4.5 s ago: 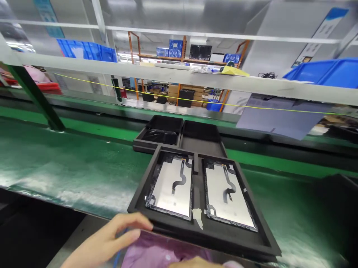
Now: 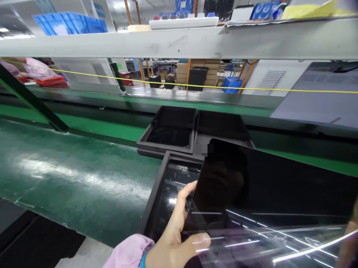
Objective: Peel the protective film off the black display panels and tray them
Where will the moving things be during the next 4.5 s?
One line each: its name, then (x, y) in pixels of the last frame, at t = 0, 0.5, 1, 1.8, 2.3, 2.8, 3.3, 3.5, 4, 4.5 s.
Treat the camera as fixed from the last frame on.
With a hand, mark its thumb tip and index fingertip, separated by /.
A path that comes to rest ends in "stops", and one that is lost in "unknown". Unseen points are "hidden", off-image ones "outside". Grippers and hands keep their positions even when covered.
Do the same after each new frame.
black display panel with silver back: (268, 212) (247, 223) (230, 231) (216, 265) (221, 262) (222, 265) (217, 241) (220, 238) (226, 236) (218, 233)

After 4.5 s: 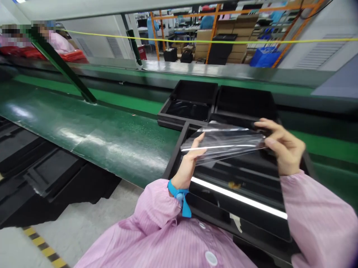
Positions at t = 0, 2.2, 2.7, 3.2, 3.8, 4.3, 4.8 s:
black display panel with silver back: (238, 179) outside (107, 146) (149, 148) (149, 150) stops
black two-slot foam tray: hidden (132, 160) (122, 157) (116, 148) stops
left hand: (207, 147)/(208, 132) (31, 174)/outside unknown
right hand: (264, 139)/(267, 147) (219, 172)/(211, 166) (173, 129)/(168, 124) (226, 150)/(224, 142) (224, 147)/(222, 138) (190, 172)/(186, 163) (202, 141)/(210, 139)

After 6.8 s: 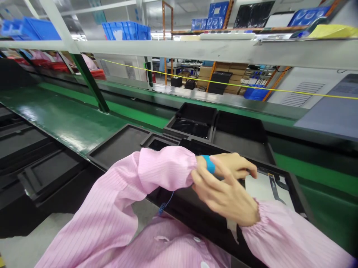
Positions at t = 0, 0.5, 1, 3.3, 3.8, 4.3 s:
black display panel with clear film: (199, 149) (197, 163) (221, 159) (262, 175) (225, 190) (213, 188)
right hand: (198, 190)/(191, 186) (207, 154)/(209, 149) (235, 145)/(235, 151) unknown

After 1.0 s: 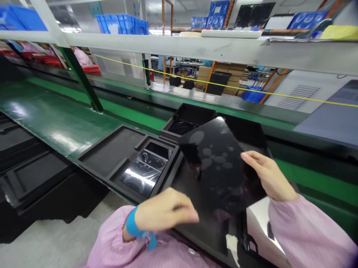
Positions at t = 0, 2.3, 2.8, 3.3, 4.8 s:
black display panel with clear film: (221, 167) (267, 190) (233, 206) (219, 201) (255, 207)
left hand: (206, 227)/(204, 223) (217, 241)/(208, 168) (193, 206)/(189, 160) (182, 202)/(179, 159) (203, 165)/(199, 149)

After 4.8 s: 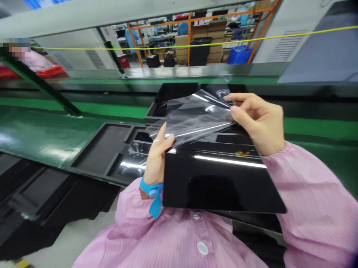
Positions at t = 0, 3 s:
black display panel with clear film: (218, 156) (103, 147)
left hand: (176, 135)/(173, 121) (180, 147)/(182, 133)
right hand: (231, 109)/(240, 121) (192, 214)/(193, 202)

